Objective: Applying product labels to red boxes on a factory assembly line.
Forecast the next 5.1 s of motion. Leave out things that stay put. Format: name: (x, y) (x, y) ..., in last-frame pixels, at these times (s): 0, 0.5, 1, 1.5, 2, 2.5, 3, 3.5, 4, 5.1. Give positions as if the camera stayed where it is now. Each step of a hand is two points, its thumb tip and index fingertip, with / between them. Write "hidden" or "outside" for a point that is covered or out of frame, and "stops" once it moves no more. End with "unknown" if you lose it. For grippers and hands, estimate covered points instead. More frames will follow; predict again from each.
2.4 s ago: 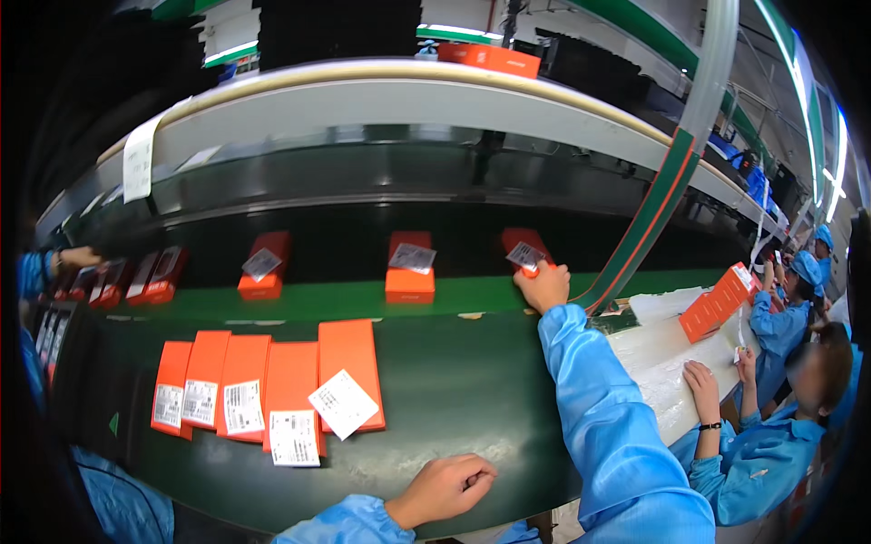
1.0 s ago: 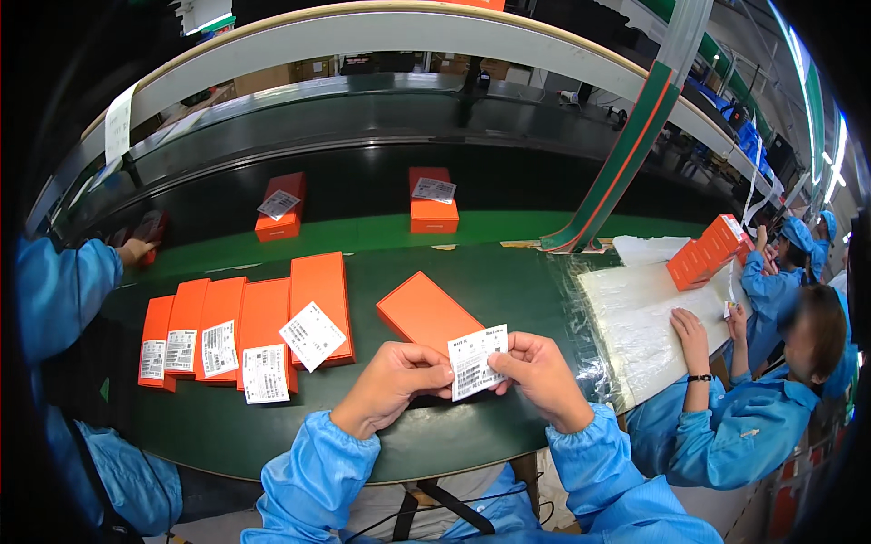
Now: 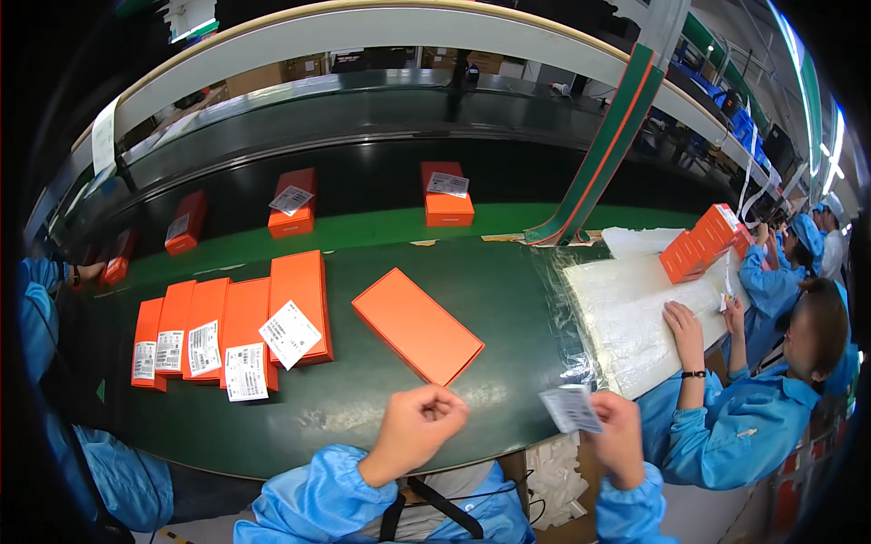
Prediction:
red box: (416, 326) (416, 326) (416, 326) (422, 326) (421, 327) (413, 320) (708, 310) stops
red box: (445, 193) (445, 193) (445, 193) (445, 193) (445, 193) (445, 193) (445, 193) (464, 179) (469, 298) (464, 300)
red box: (293, 203) (293, 203) (293, 203) (293, 203) (293, 203) (293, 203) (293, 203) (382, 182) (363, 285) (363, 292)
white barcode label: (572, 409) (471, 414) (410, 352) (425, 351) (427, 354) (427, 350) (644, 310) hidden hidden hidden
white barcode label: (446, 184) (446, 184) (446, 184) (446, 184) (446, 184) (446, 184) (446, 184) (467, 176) (480, 333) (425, 352)
white barcode label: (290, 200) (290, 200) (290, 200) (290, 200) (290, 200) (290, 200) (290, 200) (378, 186) (354, 300) (369, 308)
left hand: (470, 416)/(469, 406) (447, 416)/(444, 415) (391, 357)/(387, 366) (396, 360)/(394, 368) (400, 360)/(395, 372) (368, 332)/(357, 342) (409, 343)/(401, 326) (409, 214)/(397, 204) (385, 330)/(361, 288) (441, 330)/(441, 326)
right hand: (577, 412)/(575, 410) (594, 426)/(597, 423) (473, 337)/(457, 335) (464, 347)/(450, 341) (463, 349)/(451, 340) (410, 385)/(424, 327) (507, 221)/(519, 185) (472, 215)/(501, 184) (439, 336)/(481, 295) (464, 332)/(451, 282)

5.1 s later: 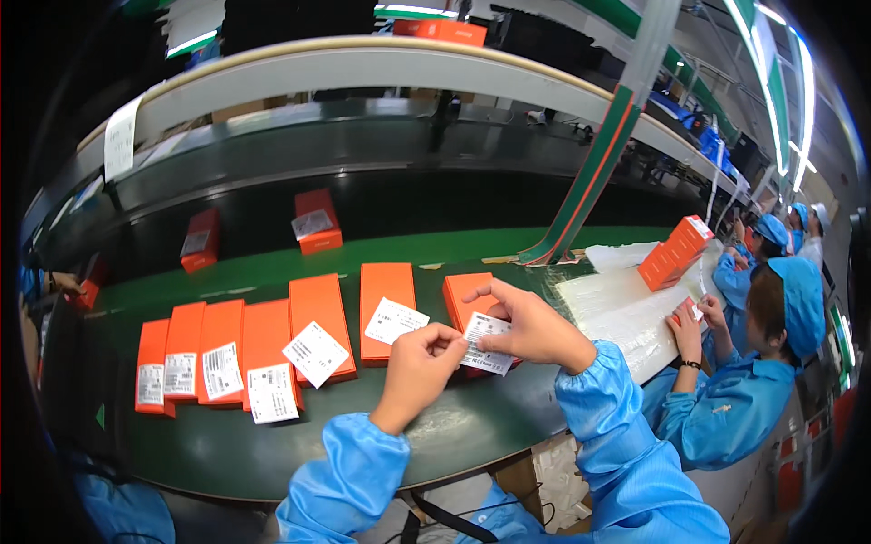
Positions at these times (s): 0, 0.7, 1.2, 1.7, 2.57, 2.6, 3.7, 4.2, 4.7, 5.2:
red box: (472, 303) (472, 303) (472, 303) (472, 303) (517, 308) (517, 309) (693, 311) stops
red box: (316, 222) (316, 222) (316, 222) (316, 222) (316, 222) (316, 222) (316, 222) (450, 280) (481, 303) (481, 303)
white barcode label: (489, 343) (496, 389) (525, 407) (497, 339) (503, 335) (502, 336) (612, 318) stops
white barcode label: (312, 223) (312, 223) (312, 223) (312, 223) (312, 223) (312, 223) (312, 223) (462, 296) (522, 339) (509, 357)
left hand: (465, 341)/(462, 339) (487, 389)/(491, 390) (510, 389)/(502, 386) (457, 344)/(453, 353) (464, 340)/(461, 347) (466, 340)/(462, 348) (469, 393)/(466, 375) (473, 389)/(470, 375) (477, 335)/(470, 313) (469, 362)/(470, 365)
right hand: (485, 341)/(471, 299) (497, 390)/(484, 355) (551, 368)/(530, 345) (595, 417)/(591, 413) (514, 339)/(499, 324) (514, 339)/(499, 324) (458, 255)/(476, 224) (449, 331)/(468, 298) (510, 335)/(513, 306) (487, 353)/(484, 306)

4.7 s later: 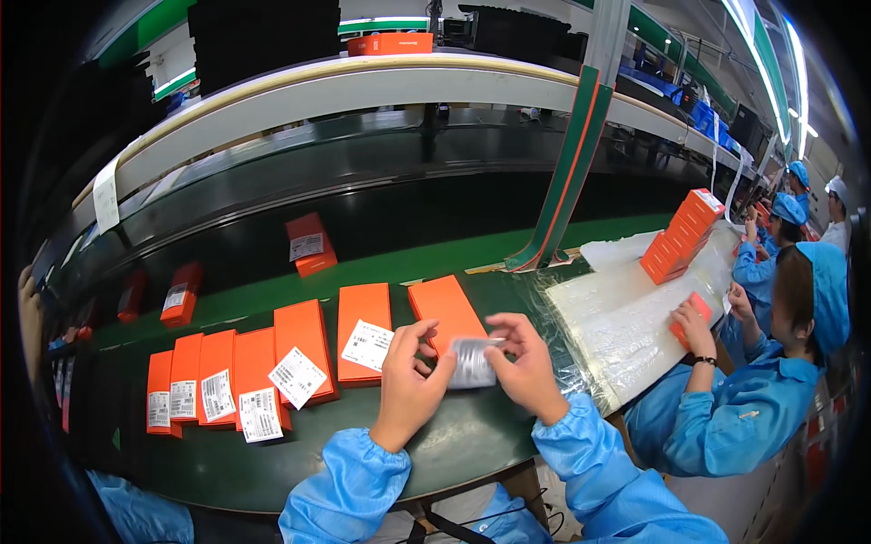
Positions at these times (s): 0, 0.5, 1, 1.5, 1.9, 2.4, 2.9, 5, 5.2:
red box: (310, 245) (310, 245) (310, 245) (310, 245) (310, 245) (310, 245) (310, 245) (450, 322) (462, 329)
white barcode label: (472, 363) (474, 394) (456, 425) (427, 427) (434, 396) (416, 358) (414, 365) hidden hidden
white barcode label: (306, 246) (306, 246) (306, 246) (306, 246) (306, 246) (306, 246) (306, 246) (431, 351) (463, 367)
left hand: (448, 353)/(439, 330) (444, 380)/(446, 383) (459, 413)/(470, 412) (453, 409)/(447, 403) (437, 383)/(433, 388) (431, 346)/(430, 352) (434, 345)/(434, 351) (448, 385)/(447, 383) (446, 378)/(446, 376)
right hand: (489, 349)/(490, 318) (462, 370)/(458, 320) (471, 411)/(449, 371) (466, 393)/(453, 372) (584, 436)/(585, 431) (492, 347)/(471, 327) (494, 352)/(475, 333) (463, 375)/(479, 342) (481, 384)/(487, 359)

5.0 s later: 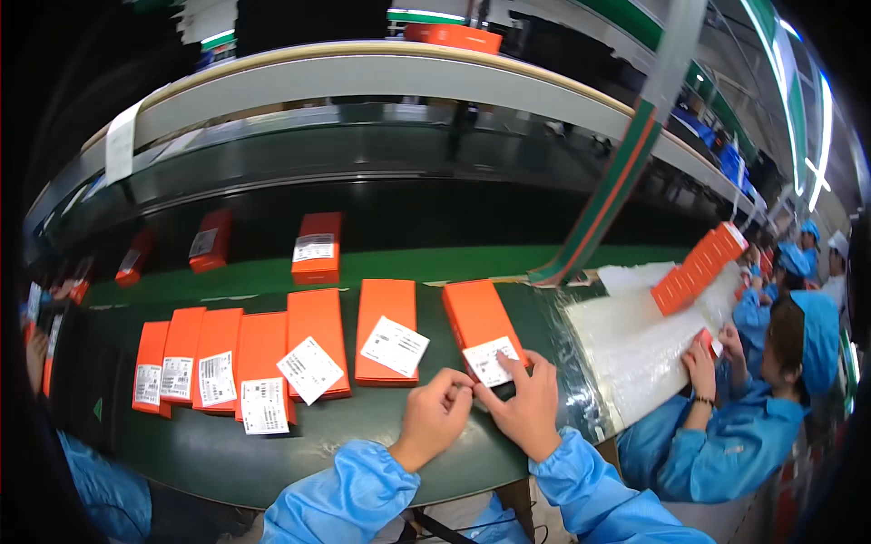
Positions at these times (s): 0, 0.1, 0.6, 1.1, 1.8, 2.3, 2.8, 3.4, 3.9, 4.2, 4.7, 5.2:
red box: (483, 329) (494, 338) (489, 335) (489, 335) (489, 335) (489, 335) (492, 335) (520, 331) (532, 329) (515, 325) (716, 341) (716, 341)
red box: (317, 248) (317, 248) (317, 248) (317, 248) (317, 248) (317, 248) (317, 248) (317, 248) (317, 248) (317, 248) (317, 248) (486, 330)
white barcode label: (491, 360) (519, 379) (538, 417) (524, 411) (571, 390) (563, 396) (544, 349) (547, 344) (543, 348) (529, 348) (630, 339) (630, 339)
white barcode label: (313, 248) (313, 248) (313, 248) (313, 248) (313, 248) (313, 248) (313, 248) (313, 248) (313, 248) (313, 248) (313, 248) (497, 352)
left hand: (474, 392)/(472, 390) (473, 386)/(473, 384) (477, 396)/(477, 393) (472, 414)/(473, 416) (487, 405)/(481, 399) (489, 401)/(481, 401) (471, 357)/(465, 361) (470, 356)/(465, 360) (474, 353)/(453, 318) (433, 363)/(430, 343) (472, 403)/(475, 396) (467, 379)/(468, 377)
right hand: (486, 384)/(506, 353) (503, 395)/(513, 371) (508, 393)/(504, 377) (493, 413)/(481, 402) (506, 400)/(501, 391) (603, 469)/(601, 464) (518, 371)/(508, 348) (524, 373)/(514, 351) (514, 370)/(519, 342) (483, 374)/(508, 328) (506, 291)/(527, 255) (480, 371)/(503, 342)

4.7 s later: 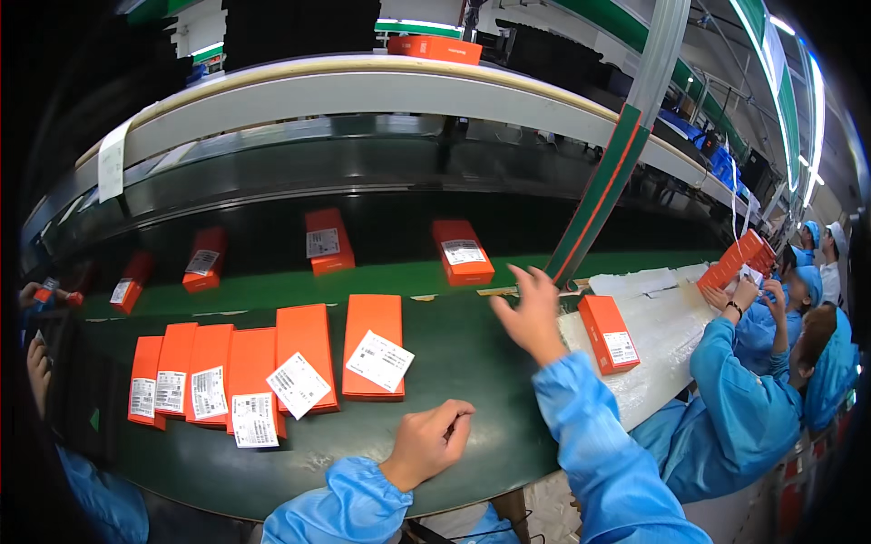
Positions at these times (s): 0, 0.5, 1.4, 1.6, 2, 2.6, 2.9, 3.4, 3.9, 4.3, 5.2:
red box: (463, 252) (473, 342) (479, 360) (479, 360) (479, 360) (479, 360) (479, 360) (486, 357) (473, 368) (473, 368) (483, 352)
white barcode label: (463, 252) (482, 363) (502, 428) (516, 438) (530, 436) (567, 432) (560, 460) (541, 381) (545, 372) (551, 368) (535, 372)
left hand: (462, 415)/(465, 408) (456, 392)/(458, 390) (476, 408)/(485, 413) (481, 422)/(485, 425) (481, 428)/(491, 426) (490, 437)/(481, 430) (496, 457)/(486, 452) (452, 389)/(450, 394) (456, 384)/(453, 387) (454, 381)/(453, 389) (414, 378)/(407, 362)
right hand: (498, 303)/(518, 266) (471, 383)/(494, 355) (489, 412)/(482, 376) (493, 422)/(486, 391) (491, 429)/(484, 401) (508, 426)/(506, 401) (515, 458)/(507, 454) (534, 401)/(529, 379) (521, 397)/(513, 381) (520, 398)/(514, 382) (452, 401)/(477, 349)

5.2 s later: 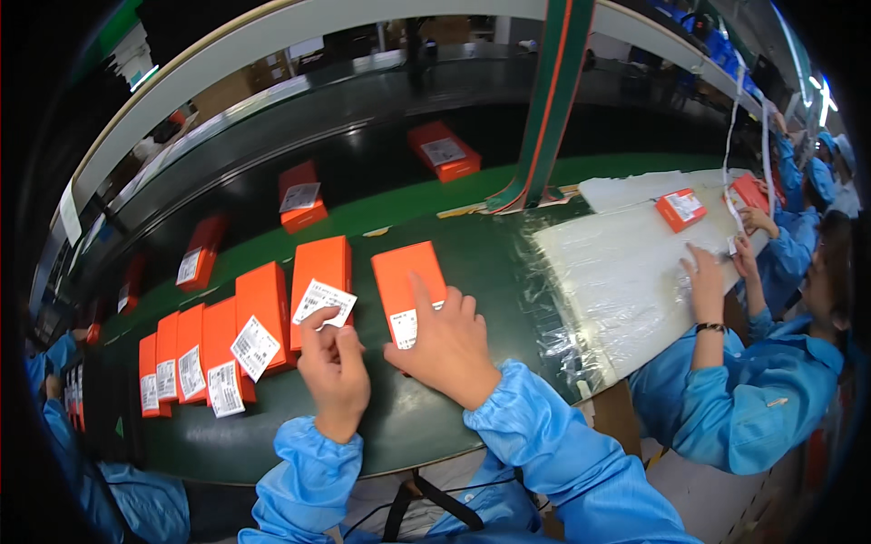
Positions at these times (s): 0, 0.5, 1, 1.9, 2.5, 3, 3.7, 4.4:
red box: (411, 291) (721, 270) stops
red box: (444, 151) (444, 151) (426, 173) (417, 308) (417, 308) (417, 308) (425, 310) (428, 307)
white barcode label: (407, 328) (699, 195) stops
white barcode label: (442, 151) (442, 151) (411, 176) (416, 389) (408, 410) (503, 421) (429, 332) (438, 331)
left hand: (347, 328)/(339, 313) (387, 350)/(384, 341) (396, 356)/(398, 348) (414, 354)/(420, 354) (452, 394)/(464, 381) (500, 395)/(499, 393) (410, 332)/(410, 340) (412, 338)/(410, 346)
right hand: (404, 346)/(426, 283) (500, 230)/(508, 188) (433, 196)/(456, 173) (454, 366)/(452, 348) (448, 388)/(441, 358) (528, 385)/(535, 373) (486, 325)/(475, 324) (482, 335)/(470, 327)

